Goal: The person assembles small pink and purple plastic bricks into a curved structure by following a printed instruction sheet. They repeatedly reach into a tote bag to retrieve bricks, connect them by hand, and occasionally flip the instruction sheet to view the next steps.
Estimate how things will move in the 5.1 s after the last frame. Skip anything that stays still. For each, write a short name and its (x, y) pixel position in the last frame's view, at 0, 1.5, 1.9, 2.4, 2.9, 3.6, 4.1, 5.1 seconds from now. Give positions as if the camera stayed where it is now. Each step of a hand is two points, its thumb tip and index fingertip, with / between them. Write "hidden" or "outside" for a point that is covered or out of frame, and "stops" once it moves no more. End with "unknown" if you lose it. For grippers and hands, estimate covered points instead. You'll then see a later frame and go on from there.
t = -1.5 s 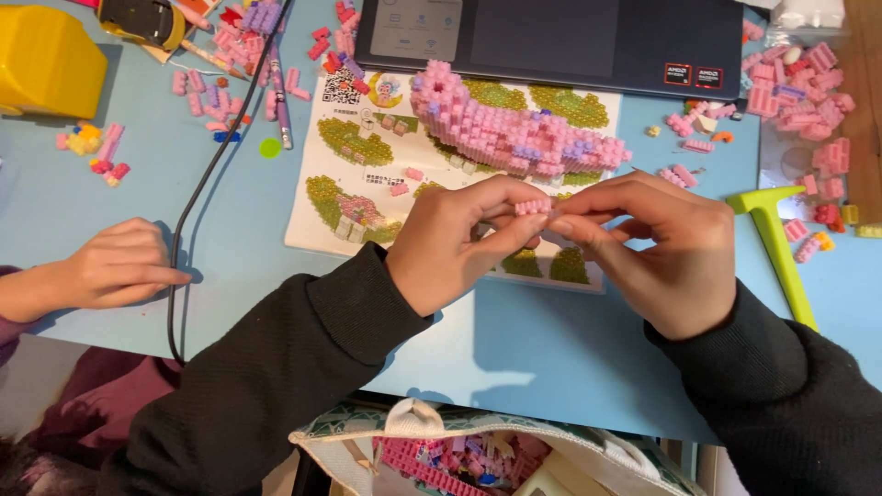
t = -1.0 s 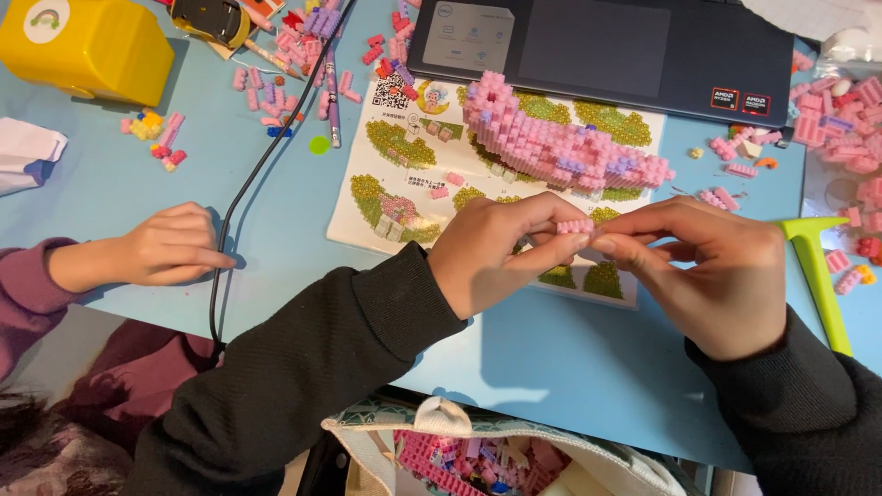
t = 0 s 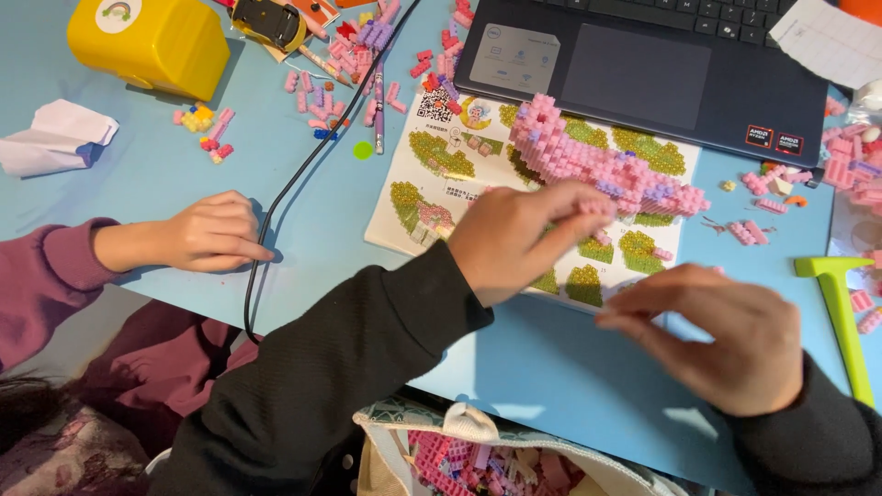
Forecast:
small pink brick ring: (595, 208) hidden hidden hidden (548, 419) hidden hidden hidden
cream and green canvas tote bag: (524, 457) (524, 457) (524, 457) (524, 457) (524, 457) outside outside outside
left hand: (595, 223)/(606, 212) (563, 253)/(558, 298) (569, 257)/(548, 295) (559, 248)/(570, 263) outside outside/(459, 467) outside/(450, 482) outside/(447, 465)
right hand: (598, 332)/(611, 313) (771, 209)/(776, 213) (769, 208)/(778, 199) (733, 217)/(754, 208) outside (480, 459)/(486, 416) (505, 443)/(512, 439) (529, 426)/(535, 431)

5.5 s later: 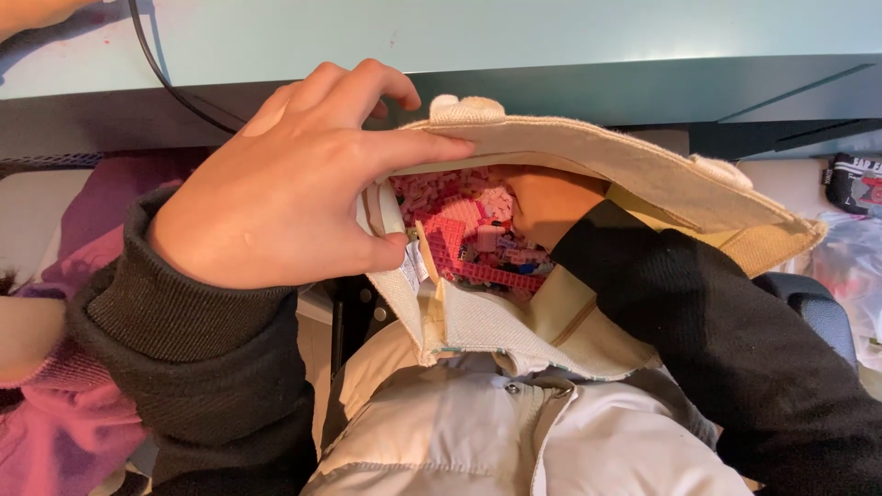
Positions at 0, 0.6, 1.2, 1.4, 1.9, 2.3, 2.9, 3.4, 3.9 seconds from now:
cream and green canvas tote bag: (551, 248) (556, 255) (556, 257) (559, 255) (562, 258) (563, 254) (548, 264) stops
left hand: (397, 245)/(466, 149) (374, 250)/(456, 155) (370, 247)/(452, 151) (369, 246)/(456, 152) (376, 262)/(456, 155) (367, 280)/(444, 146) (341, 293)/(404, 187) (335, 301)/(402, 192) (341, 308)/(403, 197)
right hand: (553, 207)/(560, 211) (556, 214)/(563, 221) (544, 212)/(553, 220) (537, 211)/(546, 221) (532, 212)/(534, 218) (398, 259)/(381, 194) (462, 259)/(489, 246) (462, 259)/(444, 255) (418, 281)/(404, 245)

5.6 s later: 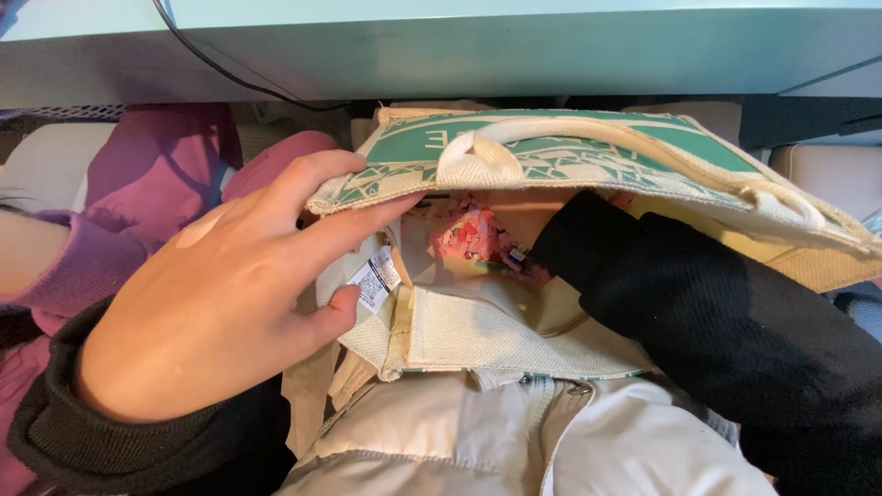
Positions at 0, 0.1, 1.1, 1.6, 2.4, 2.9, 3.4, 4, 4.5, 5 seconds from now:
cream and green canvas tote bag: (562, 245) (559, 244) (562, 236) (563, 204) stops
left hand: (344, 295)/(401, 201) (341, 294)/(398, 200) (367, 248)/(410, 156) outside outside outside outside outside outside outside
right hand: (374, 246)/(406, 169) (370, 198)/(375, 131) (444, 229)/(442, 215) outside outside outside outside outside outside outside

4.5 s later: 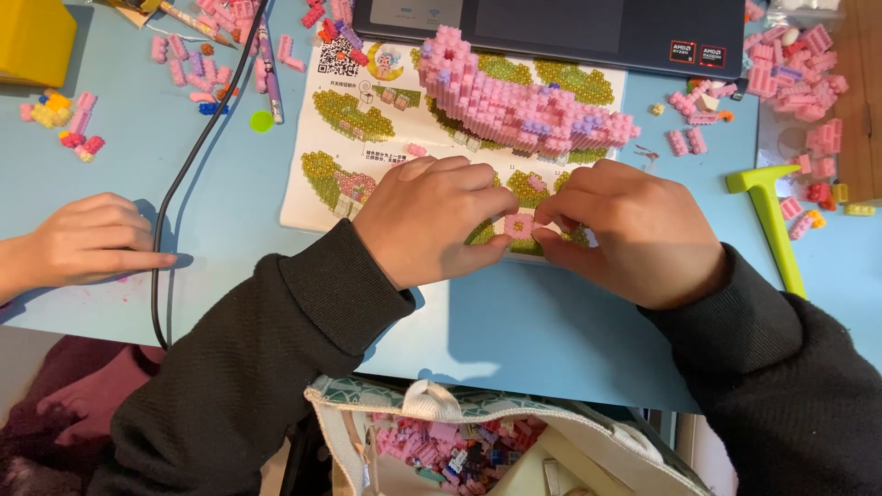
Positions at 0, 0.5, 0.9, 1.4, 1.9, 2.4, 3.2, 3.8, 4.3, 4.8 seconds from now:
tiny pink brick: hidden hidden (477, 206) (503, 214) (524, 204) (528, 213) (526, 235) stops
left hand: (507, 239)/(503, 213) (504, 239)/(502, 207) (467, 209)/(474, 198) (491, 215)/(489, 211) (516, 207)/(514, 203) (520, 245)/(506, 205) (499, 251)/(498, 220) (498, 250)/(497, 219) (494, 252)/(497, 222) (507, 253)/(491, 225)
right hand: (541, 237)/(544, 220) (547, 237)/(542, 229) (539, 242)/(540, 228) (537, 226)/(535, 209) (530, 218)/(532, 195) (535, 220)/(539, 214) (532, 243)/(538, 233) (530, 240)/(531, 229) (531, 241)/(527, 230) (530, 234)/(533, 232)

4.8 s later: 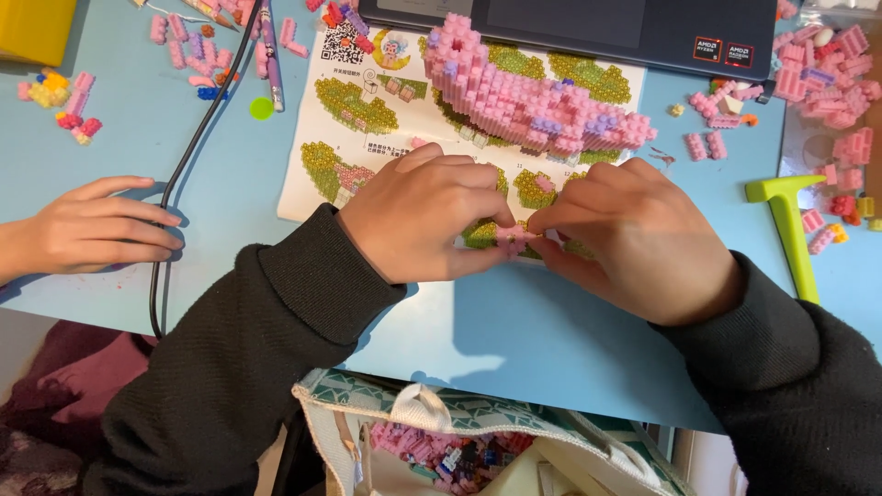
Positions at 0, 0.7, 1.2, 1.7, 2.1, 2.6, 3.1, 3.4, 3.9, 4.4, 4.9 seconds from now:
curved pink and purple brick structure: (532, 107) (532, 107) (532, 107) (532, 107) (532, 107) (532, 107) (532, 107) (532, 107) (527, 110) (561, 147) (567, 170)
small pink brick ring: (514, 238) (511, 238) (508, 237) (511, 235) (518, 234) (524, 220) (535, 225) (576, 173) (636, 37) (594, 77) (535, 126)
left hand: (511, 254)/(495, 224) (501, 256)/(488, 236) (509, 273)/(473, 223) (494, 241)/(503, 212) (495, 236)/(504, 211) (498, 219)/(508, 192) (519, 222)/(520, 192) (449, 97)/outside (470, 115)/(465, 42) (504, 164)/(503, 95) (531, 199)/(535, 129)
right hand: (536, 235)/(539, 234) (537, 214)/(543, 276) (642, 221)/(620, 200) (651, 200)/(632, 194) (623, 203)/(615, 183) (639, 190)/(635, 187) (548, 232)/(561, 222) (604, 179)/(607, 175) (661, 57)/(666, 54) (622, 93)/(625, 90) (567, 131)/(568, 126)

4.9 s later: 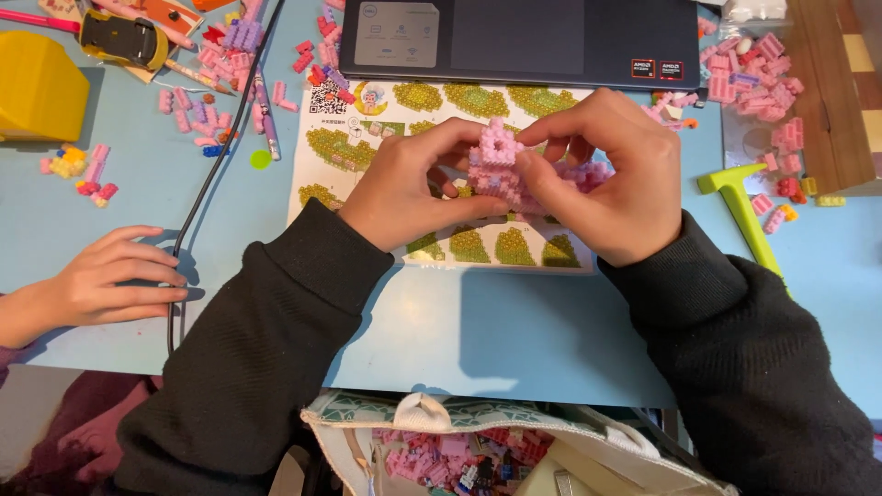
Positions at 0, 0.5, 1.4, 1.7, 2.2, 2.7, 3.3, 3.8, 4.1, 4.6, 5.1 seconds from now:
curved pink and purple brick structure: (535, 182) (532, 182) (547, 187) (546, 188) (539, 188) (541, 181) (518, 183) (525, 180) (535, 156) (555, 157) (513, 171)
small pink brick ring: (498, 146) (496, 154) (497, 168) (497, 170) (497, 162) (501, 166) (493, 135) (499, 131) (520, 172) (519, 187) (495, 124)
left hand: (505, 209)/(501, 150) (503, 209)/(500, 144) (501, 214)/(522, 149) (499, 209)/(522, 154) (502, 213)/(520, 159) (505, 203)/(523, 143) (508, 176)/(494, 131) (507, 178)/(498, 127) (510, 188)/(519, 142) (516, 209)/(521, 151) (506, 167)/(497, 107)
right hand: (527, 148)/(527, 144) (528, 157)/(527, 150) (606, 126)/(575, 126) (580, 150)/(558, 143) (546, 154)/(529, 147) (535, 169)/(529, 129) (489, 187)/(512, 119) (502, 187)/(519, 117) (537, 179)/(530, 109) (533, 223)/(543, 101) (498, 183)/(520, 96)

